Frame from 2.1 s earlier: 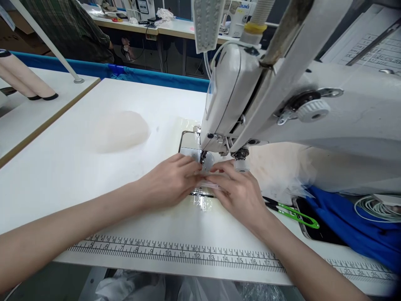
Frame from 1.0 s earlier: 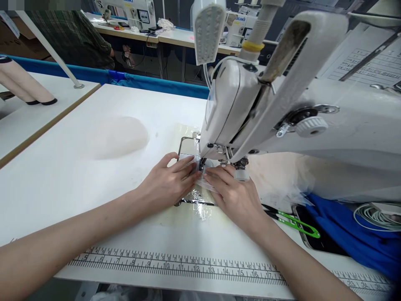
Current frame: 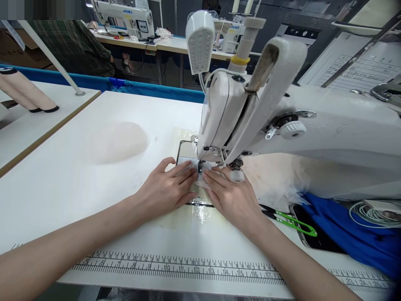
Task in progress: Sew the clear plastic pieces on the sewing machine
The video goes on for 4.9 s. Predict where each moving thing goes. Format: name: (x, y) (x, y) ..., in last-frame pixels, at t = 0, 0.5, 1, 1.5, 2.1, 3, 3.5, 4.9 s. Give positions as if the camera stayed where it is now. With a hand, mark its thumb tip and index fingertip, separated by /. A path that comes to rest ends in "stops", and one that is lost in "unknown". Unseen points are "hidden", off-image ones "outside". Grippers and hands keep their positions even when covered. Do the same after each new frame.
left hand: (197, 189)/(199, 176) (198, 188)/(199, 174) (197, 188)/(199, 173) (191, 177)/(191, 165) (192, 183)/(193, 173) (200, 200)/(202, 176) (201, 200)/(202, 177) (200, 182)/(200, 180)
right hand: (207, 184)/(204, 175) (207, 182)/(204, 171) (208, 181)/(205, 170) (214, 177)/(212, 176) (222, 191)/(203, 188) (224, 189)/(205, 181) (223, 187)/(204, 174) (206, 180)/(202, 183)

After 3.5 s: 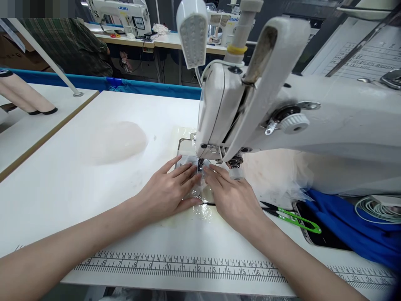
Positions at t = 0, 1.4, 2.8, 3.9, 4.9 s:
sheer translucent piece: (200, 176) (201, 182) (197, 174) (198, 174) (178, 208)
left hand: (202, 199)/(203, 175) (200, 180)/(200, 178) (191, 187)/(200, 179) (192, 178)/(198, 170) (181, 180)/(178, 193)
right hand: (224, 185)/(204, 173) (206, 179)/(203, 181) (204, 188)/(202, 182) (206, 183)/(204, 174) (194, 206)/(197, 208)

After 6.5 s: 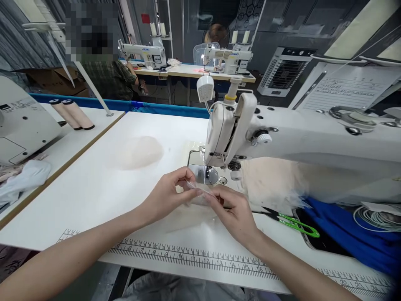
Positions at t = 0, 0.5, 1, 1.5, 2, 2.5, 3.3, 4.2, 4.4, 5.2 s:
sheer translucent piece: (197, 196) (201, 202) (201, 203) (199, 201) (158, 208) (105, 180) (128, 148) (135, 152) (138, 151) (133, 152)
left hand: (201, 189)/(193, 189) (196, 193)/(188, 208) (197, 194)/(191, 210) (198, 193)/(189, 204) (173, 203)/(176, 195) (96, 161)/(103, 158) (119, 143)/(135, 127) (125, 143)/(135, 139) (122, 148)/(133, 141) (130, 164)/(134, 143)
right hand: (207, 194)/(209, 205) (211, 199)/(207, 200) (204, 203)/(199, 205) (205, 209)/(201, 198) (177, 201)/(179, 210) (133, 173)/(142, 174) (149, 153)/(145, 129) (153, 155)/(157, 135) (152, 156)/(154, 138) (158, 161)/(144, 161)

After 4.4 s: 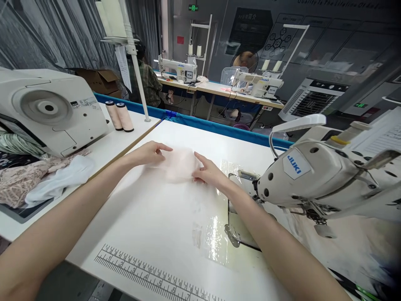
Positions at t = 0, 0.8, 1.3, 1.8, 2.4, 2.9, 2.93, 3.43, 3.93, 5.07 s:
left hand: (164, 159)/(171, 152) (170, 178)/(172, 154) (172, 178)/(170, 152) (203, 160)/(202, 160) (204, 162)/(198, 160) (206, 145)/(201, 146) (203, 143)/(199, 145) (184, 148)/(182, 147) (194, 151)/(187, 152) (215, 222)/(207, 227)
right hand: (194, 174)/(194, 153) (200, 181)/(187, 179) (210, 179)/(197, 173) (210, 180)/(198, 176) (209, 183)/(199, 178) (214, 181)/(199, 170) (213, 181)/(199, 171) (212, 182)/(200, 173) (213, 181)/(199, 173) (265, 246)/(247, 244)

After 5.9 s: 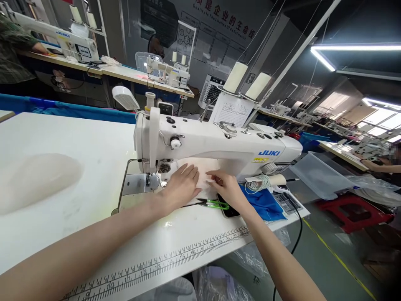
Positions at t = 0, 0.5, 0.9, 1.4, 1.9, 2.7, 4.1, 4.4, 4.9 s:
sheer translucent piece: (204, 178) (189, 250) (153, 257) (140, 230) (144, 222) (143, 219) (140, 223) stops
left hand: (200, 187)/(202, 174) (173, 200)/(173, 210) (144, 228)/(144, 245) (146, 217)/(141, 211) (138, 200)/(140, 201) (137, 202)/(142, 205) (135, 201)/(145, 196) (135, 202)/(146, 195) (137, 201)/(141, 194)
right hand: (210, 180)/(206, 177) (169, 220)/(196, 226) (137, 212)/(160, 229) (139, 206)/(146, 222) (149, 199)/(148, 203) (147, 199)/(143, 199) (149, 202)/(145, 199) (149, 202)/(146, 200) (151, 199)/(144, 203)

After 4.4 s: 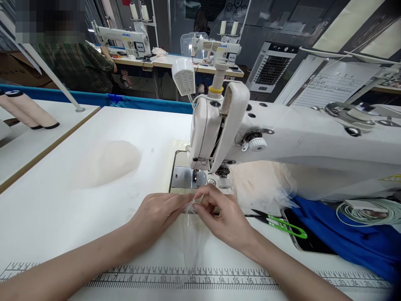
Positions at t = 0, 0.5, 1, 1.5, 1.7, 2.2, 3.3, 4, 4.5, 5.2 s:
sheer translucent piece: (190, 230) (190, 229) (189, 244) (192, 212) (192, 216) (194, 208) (197, 202) (196, 200) (198, 204) (195, 193)
left hand: (185, 203)/(196, 197) (187, 203)/(191, 195) (187, 220)/(192, 222) (183, 201)/(186, 185) (182, 198)/(189, 196) (190, 200)/(194, 190) (193, 199)/(196, 186) (192, 198)/(196, 185) (188, 214)/(189, 200) (191, 197)/(191, 194)
right hand: (198, 205)/(195, 202) (203, 205)/(195, 207) (208, 234)/(198, 236) (198, 194)/(194, 198) (197, 189)/(196, 194) (203, 194)/(197, 186) (204, 192)/(201, 182) (205, 190)/(201, 180) (208, 209)/(205, 206) (207, 196)/(199, 197)

